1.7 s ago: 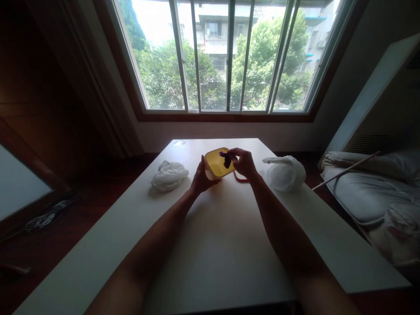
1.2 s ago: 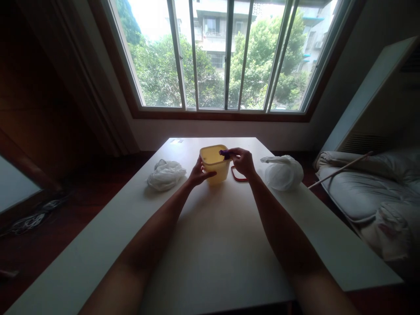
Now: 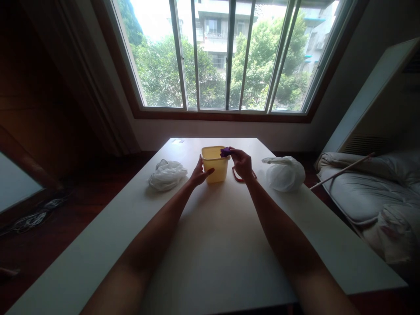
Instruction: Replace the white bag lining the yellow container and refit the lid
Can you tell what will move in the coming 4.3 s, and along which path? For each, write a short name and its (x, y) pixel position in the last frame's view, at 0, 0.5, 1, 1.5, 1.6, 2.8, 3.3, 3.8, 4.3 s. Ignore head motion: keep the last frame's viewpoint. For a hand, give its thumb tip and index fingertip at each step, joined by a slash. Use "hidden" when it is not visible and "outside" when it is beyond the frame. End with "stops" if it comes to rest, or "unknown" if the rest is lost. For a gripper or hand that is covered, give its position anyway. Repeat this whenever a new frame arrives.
small purple cloth: (225, 152) (220, 153) (217, 166) (218, 175) (217, 178) (219, 184) stops
white plastic liner bag: (167, 175) (167, 175) (167, 175) (167, 175) (167, 175) (167, 175) (165, 174) (176, 175) (188, 175)
left hand: (215, 169)/(205, 151) (213, 167)/(206, 155) (213, 170)/(204, 155) (209, 171)/(204, 159) (209, 171)/(204, 160) (208, 171)/(203, 160) (186, 173)/(183, 168) unknown
right hand: (231, 152)/(229, 150) (226, 151)/(224, 150) (221, 165)/(219, 162) (221, 172)/(217, 170) (220, 176)/(215, 173) (226, 187)/(221, 187) (222, 174)/(217, 174) (221, 174)/(216, 175) (211, 183)/(208, 176)

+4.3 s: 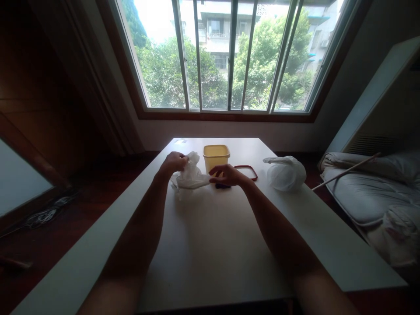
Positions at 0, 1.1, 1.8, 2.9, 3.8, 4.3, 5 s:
yellow plastic container: (216, 159) (216, 159) (216, 159) (216, 159) (216, 159) (216, 159) (213, 169)
white plastic liner bag: (190, 174) (208, 183) (206, 172) (208, 168) (207, 138) (214, 134) (211, 145)
left hand: (189, 159)/(186, 162) (212, 172)/(207, 163) (195, 150)/(190, 154) (168, 157)/(164, 158) (173, 131)/(177, 123) (203, 135)/(202, 126) (211, 159)/(208, 157)
right hand: (212, 182)/(209, 175) (217, 155)/(217, 153) (224, 163)/(226, 164) unknown

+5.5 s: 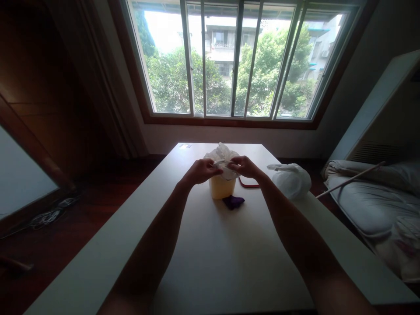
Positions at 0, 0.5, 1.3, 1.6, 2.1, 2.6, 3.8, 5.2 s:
white plastic liner bag: (222, 160) (224, 163) (219, 168) (218, 171) (219, 174) (221, 172) (225, 176) (221, 175)
left hand: (222, 171)/(216, 171) (203, 156)/(203, 162) (193, 165)/(187, 173) (194, 182)/(191, 181) (204, 165)/(206, 166) (207, 162)/(211, 157) (207, 171)/(205, 161) (212, 166)/(210, 170)
right hand: (229, 165)/(229, 168) (248, 160)/(249, 164) (239, 169)/(235, 162) (239, 182)/(235, 162) (241, 166)/(240, 162) (242, 161)/(237, 161) (245, 164)/(239, 164) (234, 162)/(235, 160)

